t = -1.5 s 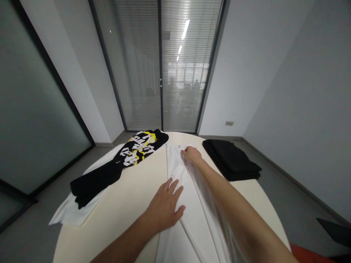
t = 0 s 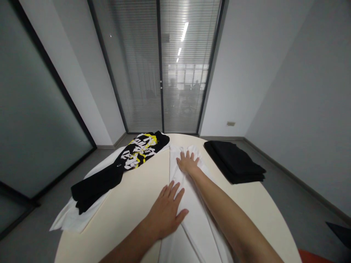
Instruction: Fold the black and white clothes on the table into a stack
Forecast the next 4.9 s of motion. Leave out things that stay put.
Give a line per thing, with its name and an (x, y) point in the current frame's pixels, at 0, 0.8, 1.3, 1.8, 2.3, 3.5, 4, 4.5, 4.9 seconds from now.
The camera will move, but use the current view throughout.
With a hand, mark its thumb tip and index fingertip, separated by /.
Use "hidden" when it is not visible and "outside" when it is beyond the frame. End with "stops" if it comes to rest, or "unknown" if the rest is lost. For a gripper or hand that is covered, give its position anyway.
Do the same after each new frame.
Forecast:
white T-shirt: (194, 203) (195, 194) (196, 196) (198, 208) (200, 208) (202, 217) (203, 220) stops
left hand: (187, 211)/(184, 190) (181, 202)/(180, 185) (166, 197)/(168, 191) (168, 193)/(169, 190) (186, 197)/(182, 192) (166, 255)/(169, 235) outside/(181, 251) outside/(193, 262) outside
right hand: (178, 158)/(182, 152) (183, 148)/(187, 144) (185, 149)/(187, 144) (179, 225)/(174, 201) (191, 220)/(182, 203) (197, 207)/(185, 203) (202, 208)/(195, 208) stops

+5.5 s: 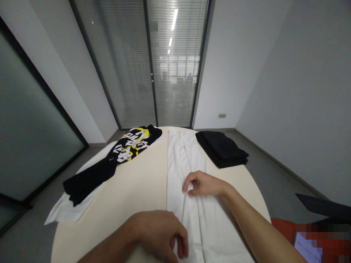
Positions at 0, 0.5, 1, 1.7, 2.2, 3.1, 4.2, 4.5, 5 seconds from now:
left hand: outside/(186, 262) (187, 241)/(193, 230) (193, 233)/(192, 235) (197, 242)/(198, 237) (202, 247)/(201, 242) (206, 262)/(201, 254) (198, 250)/(207, 249) (197, 238)/(196, 238) (199, 246)/(204, 238)
right hand: (190, 195)/(185, 193) (187, 169)/(182, 165) (180, 155)/(182, 158) (190, 165)/(188, 163) (196, 174)/(189, 175) (186, 169)/(189, 171) (192, 170)/(186, 168) (192, 173)/(187, 173) (190, 174)/(187, 175)

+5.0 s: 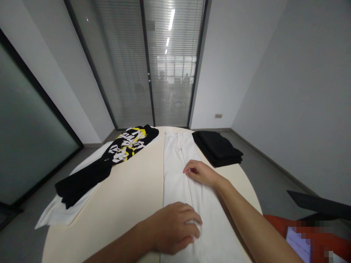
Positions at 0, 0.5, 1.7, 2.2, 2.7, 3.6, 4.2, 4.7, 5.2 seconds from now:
white T-shirt: (190, 194) (190, 193) (190, 194) (187, 190) (186, 186) (187, 182) (187, 177) stops
left hand: (194, 243)/(199, 236) (189, 251)/(200, 219) outside/(197, 261) (194, 223)/(192, 223) (190, 197)/(183, 194) (177, 180)/(178, 175) (171, 177)/(173, 175) (169, 179)/(170, 171) (169, 180)/(175, 174)
right hand: (186, 173)/(184, 175) (188, 187)/(181, 171) (187, 185)/(182, 169) (192, 192)/(191, 190) (195, 212)/(187, 192) (186, 184)/(184, 181) (186, 166)/(185, 167) (187, 166)/(184, 161) (199, 171)/(194, 166)

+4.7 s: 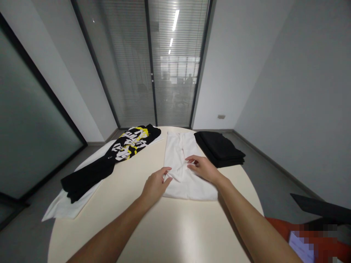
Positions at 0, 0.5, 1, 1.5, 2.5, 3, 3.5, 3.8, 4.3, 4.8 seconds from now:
white T-shirt: (186, 174) (187, 174) (186, 173) (185, 172) (177, 180) (172, 201) (172, 200) (173, 196) (174, 188) (173, 189)
left hand: (170, 178)/(171, 170) (171, 179)/(176, 173) (170, 168)/(171, 168) (168, 167)/(168, 161) (160, 168)/(159, 169) (156, 194)/(155, 189) (155, 195)/(157, 192) (159, 181)/(158, 178) (160, 170)/(160, 160) (157, 168)/(160, 159)
right hand: (189, 166)/(185, 161) (200, 171)/(196, 166) (202, 169)/(201, 168) (200, 163)/(197, 159) (167, 218)/(166, 215) (177, 204)/(179, 204) (188, 207)/(191, 199) (187, 192)/(189, 189) (189, 172)/(187, 169) (187, 173)/(183, 165)

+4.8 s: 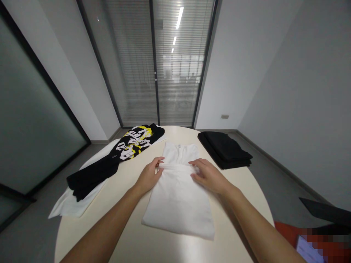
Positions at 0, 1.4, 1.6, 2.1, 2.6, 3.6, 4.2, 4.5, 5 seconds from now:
white T-shirt: (179, 190) (179, 208) (179, 209) (179, 210) (179, 203) (179, 204) (179, 203) (180, 198) (180, 189)
left hand: (162, 169)/(164, 159) (163, 193)/(164, 191) (164, 193)/(168, 191) (160, 194)/(162, 193) (165, 169)/(164, 164) (166, 178)/(163, 175) (168, 173)/(171, 171) (170, 160)/(172, 158) (166, 154)/(167, 148)
right hand: (193, 174)/(189, 166) (190, 197)/(188, 194) (194, 193)/(191, 186) (202, 198)/(201, 194) (193, 172)/(193, 170) (194, 181)/(200, 176) (190, 177)/(189, 175) (192, 165)/(188, 162) (191, 156)/(188, 153)

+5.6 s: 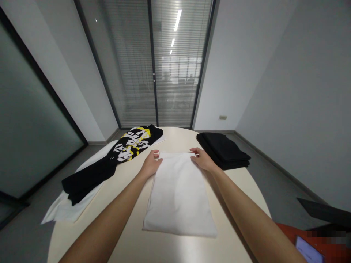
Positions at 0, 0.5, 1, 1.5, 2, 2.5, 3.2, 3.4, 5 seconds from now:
left hand: (162, 159)/(159, 152) (161, 164)/(163, 157) (160, 163)/(160, 155) (161, 163)/(161, 153) (161, 163)/(165, 157) (160, 158)/(163, 150) (161, 162)/(161, 151) (160, 163)/(162, 151) (157, 161)/(157, 155)
right hand: (192, 158)/(190, 151) (168, 210)/(168, 202) (166, 231)/(161, 224) (170, 222)/(158, 195) (195, 162)/(196, 156) (196, 157)/(194, 154) (188, 165)/(188, 156) (177, 180)/(175, 166) unknown

